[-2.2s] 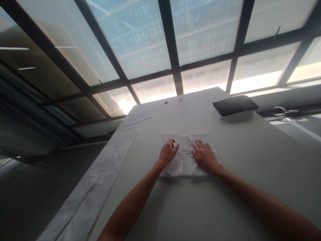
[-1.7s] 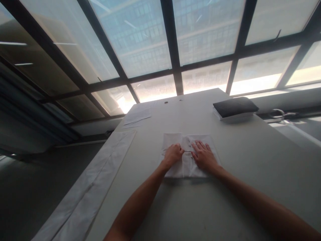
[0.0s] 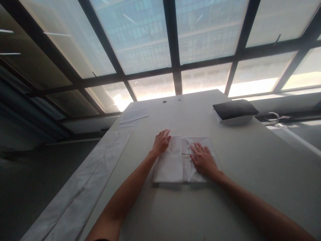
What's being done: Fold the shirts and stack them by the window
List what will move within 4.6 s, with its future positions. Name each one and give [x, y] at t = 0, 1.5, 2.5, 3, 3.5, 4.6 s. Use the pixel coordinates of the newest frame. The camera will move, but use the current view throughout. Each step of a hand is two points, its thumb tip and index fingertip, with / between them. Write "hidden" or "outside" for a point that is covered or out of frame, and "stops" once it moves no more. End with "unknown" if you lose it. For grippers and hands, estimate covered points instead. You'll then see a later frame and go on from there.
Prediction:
left hand: [170, 137]/[170, 131] [188, 174]/[184, 159] [173, 156]/[171, 146] [186, 155]/[181, 145] [188, 152]/[186, 143] [188, 158]/[184, 147]

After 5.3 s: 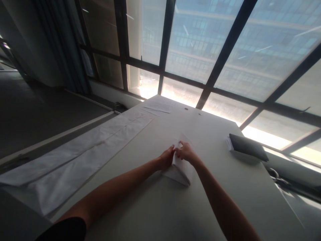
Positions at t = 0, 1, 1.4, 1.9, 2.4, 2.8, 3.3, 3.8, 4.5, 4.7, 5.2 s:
folded white shirt: [179, 166] [176, 164] [177, 159] [182, 161] [190, 157] [188, 158] [190, 160] [194, 163] [195, 161] [197, 161] [199, 159]
left hand: [176, 145]/[182, 155] [180, 151]/[184, 144] [180, 144]/[181, 140] [173, 142]/[173, 141] [186, 148]/[189, 143] [186, 148]/[184, 142] [175, 147]/[178, 143] [178, 150]/[178, 144] [178, 163]/[182, 155] [179, 172]/[185, 166] [181, 166]/[185, 163]
right hand: [175, 149]/[176, 144] [182, 151]/[181, 144] [162, 172]/[168, 157] [190, 178]/[180, 172] [197, 153]/[195, 146] [194, 153]/[196, 148] [197, 155]/[196, 149] [214, 159]/[212, 156] [214, 159]/[210, 157] [213, 160]/[213, 163] [213, 165]/[210, 159]

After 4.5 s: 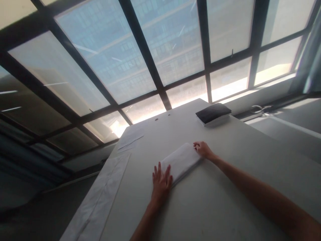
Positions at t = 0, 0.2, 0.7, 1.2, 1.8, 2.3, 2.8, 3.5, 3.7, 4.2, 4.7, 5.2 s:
folded white shirt: [181, 162] [181, 161] [179, 160] [180, 151] [206, 126] [210, 104] [211, 112] stops
white long-sleeved shirt: [102, 193] [102, 193] [102, 193] [102, 193] [102, 193] [102, 193] [102, 193] [102, 193] [102, 193] [102, 193] [102, 193] [88, 230]
left hand: [169, 176]/[168, 166] [174, 184]/[176, 174] [171, 178]/[173, 172] [164, 164]/[167, 162] [196, 136]/[192, 130] [204, 110]/[198, 109] [194, 118]/[190, 116] [172, 157]/[171, 150] [170, 162]/[171, 155] [172, 162]/[172, 155] [125, 187]/[129, 177] [101, 219]/[103, 207]
right hand: [195, 146]/[192, 146] [194, 148]/[196, 150] [191, 155]/[189, 151] [188, 144]/[187, 138] [222, 120]/[218, 116] [223, 101]/[224, 98] [234, 106]/[233, 103] [184, 150]/[183, 145] [173, 160]/[172, 154] [174, 162]/[171, 156] [175, 164]/[172, 158] [176, 163]/[173, 158]

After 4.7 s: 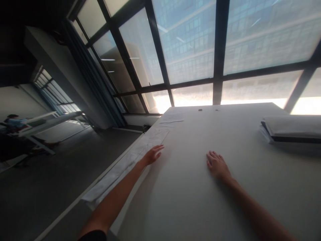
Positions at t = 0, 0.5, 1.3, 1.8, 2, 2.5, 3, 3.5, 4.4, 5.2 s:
white long-sleeved shirt: [131, 161] [132, 165] [185, 165] [206, 143] [209, 140] [209, 140] [207, 140] [201, 141] [198, 141] [199, 139]
left hand: [160, 153]/[164, 147] [139, 163]/[142, 156] [189, 172]/[191, 162] [211, 143]/[210, 136] [214, 138]/[211, 133] [206, 148]/[206, 141] [201, 153]/[201, 146] [181, 140]/[185, 137] [194, 148]/[194, 142] [196, 150]/[196, 144]
right hand: [209, 161]/[207, 154] [210, 161]/[208, 155] [213, 156]/[210, 150] [211, 158]/[211, 148] [214, 155]/[214, 148] [215, 155]/[215, 147] [211, 156]/[211, 148] [212, 157]/[211, 149] [204, 156]/[202, 149] [221, 152]/[218, 147]

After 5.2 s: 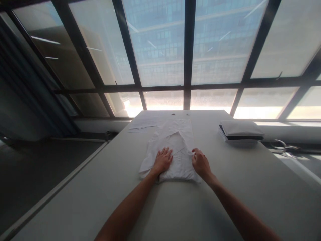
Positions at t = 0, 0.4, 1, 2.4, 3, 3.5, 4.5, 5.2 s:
white long-sleeved shirt: [175, 145] [180, 148] [181, 147] [181, 154] [183, 157] [183, 155] [183, 155] [180, 155]
left hand: [172, 157]/[172, 150] [172, 156]/[172, 150] [172, 157]/[172, 150] [198, 142]/[196, 138] [142, 145]/[143, 145] [105, 155]/[99, 148] [168, 160]/[168, 153] [167, 160]/[167, 153]
right hand: [195, 156]/[192, 151] [217, 167]/[215, 162] [197, 157]/[200, 150] [206, 171]/[208, 162] [206, 172]/[209, 163] [207, 173]/[210, 164] [175, 139]/[174, 139] [216, 152]/[213, 152]

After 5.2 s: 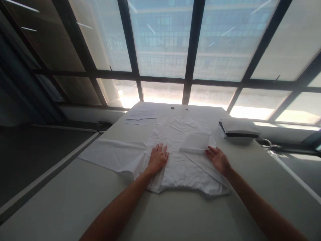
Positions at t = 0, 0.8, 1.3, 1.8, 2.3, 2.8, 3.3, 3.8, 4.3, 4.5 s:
white long-sleeved shirt: [182, 149] [187, 149] [190, 149] [190, 149] [186, 149] [190, 151] [187, 151] stops
left hand: [167, 153]/[167, 146] [165, 151]/[164, 145] [165, 151]/[164, 145] [168, 154]/[168, 148] [175, 180]/[174, 172] [176, 186]/[181, 184] [185, 183]/[190, 171] [184, 160]/[185, 152] stops

